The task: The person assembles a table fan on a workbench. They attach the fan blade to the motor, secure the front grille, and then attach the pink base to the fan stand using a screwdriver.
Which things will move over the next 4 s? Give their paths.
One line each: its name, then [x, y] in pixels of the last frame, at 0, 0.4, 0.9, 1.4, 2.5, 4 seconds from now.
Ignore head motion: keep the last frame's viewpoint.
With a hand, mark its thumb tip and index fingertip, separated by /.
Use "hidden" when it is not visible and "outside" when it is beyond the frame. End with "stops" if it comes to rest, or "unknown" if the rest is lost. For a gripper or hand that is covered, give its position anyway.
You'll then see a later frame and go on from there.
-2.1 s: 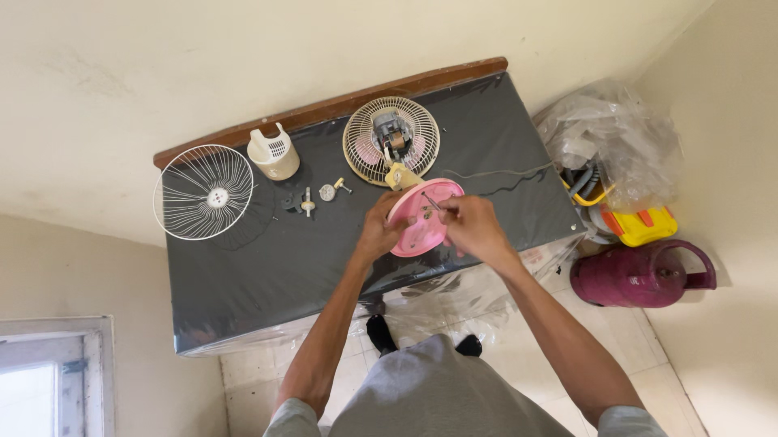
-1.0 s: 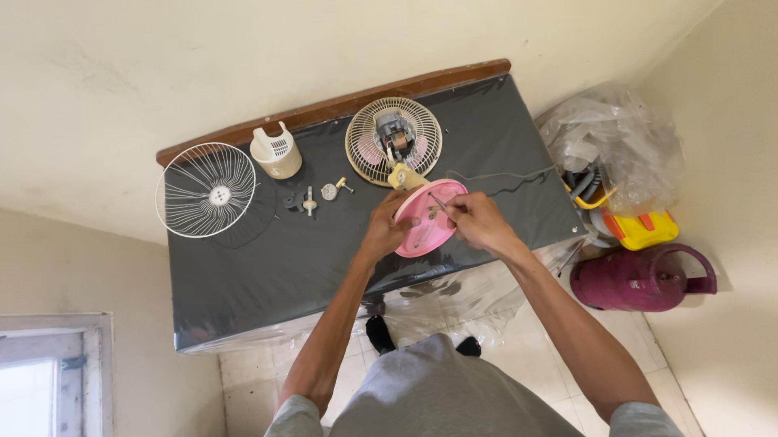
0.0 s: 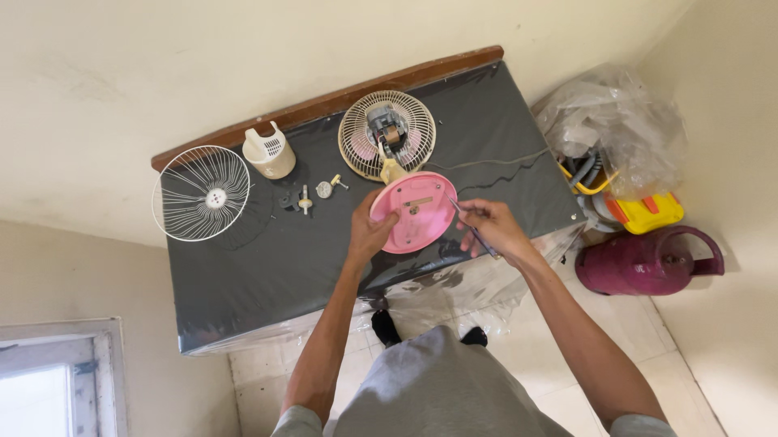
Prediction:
dark-handled screwdriver: [474, 231] [465, 214] [462, 211] [460, 215] [452, 217] [453, 215]
left hand: [397, 211]/[390, 192] [397, 208]/[389, 191] [398, 205]/[391, 190] [403, 204]/[400, 189] [414, 206]/[407, 188] [415, 201]/[407, 185]
right hand: [464, 216]/[456, 206] [458, 212]/[446, 194] [460, 210]/[449, 196] [447, 216]/[453, 212] [454, 213]/[449, 207] [455, 223]/[457, 192]

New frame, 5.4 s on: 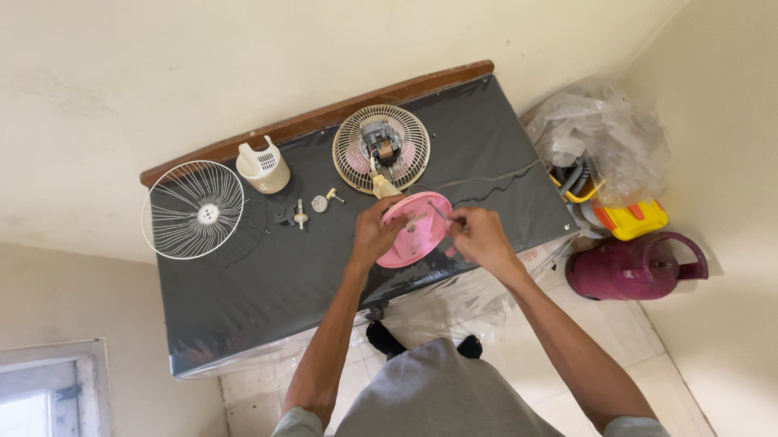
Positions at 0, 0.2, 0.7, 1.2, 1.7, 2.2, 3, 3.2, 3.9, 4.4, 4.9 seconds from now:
dark-handled screwdriver: [450, 222] [451, 224] [453, 227] [451, 226] [452, 229] [475, 231] [464, 218] [461, 216] [474, 233] stops
left hand: [411, 214]/[404, 197] [411, 216]/[404, 199] [411, 216]/[404, 198] [410, 217]/[402, 199] [408, 222]/[403, 201] [408, 227]/[403, 200] [392, 244]/[385, 216] [388, 244]/[392, 213] [394, 240]/[391, 225] [397, 237]/[392, 219] [367, 193]/[380, 193]
right hand: [451, 224]/[447, 227] [449, 219]/[445, 218] [448, 221]/[447, 229] [449, 225]/[452, 220] [449, 229]/[452, 227] [473, 234]/[475, 226] [462, 224]/[466, 217] [462, 220]/[466, 213] [439, 195]/[440, 190] [407, 191]/[417, 195] [408, 197]/[421, 193]

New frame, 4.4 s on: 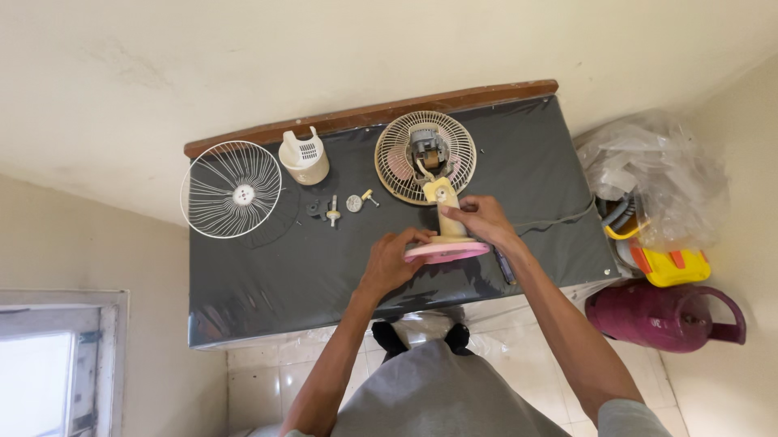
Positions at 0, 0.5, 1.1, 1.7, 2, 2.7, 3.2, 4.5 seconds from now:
left hand: [427, 257]/[425, 238] [404, 207]/[416, 206] [423, 190]/[430, 194] [422, 166]/[428, 174] [420, 167]/[429, 174] [430, 171]/[434, 178] [411, 190]/[419, 189] [382, 229]/[380, 227]

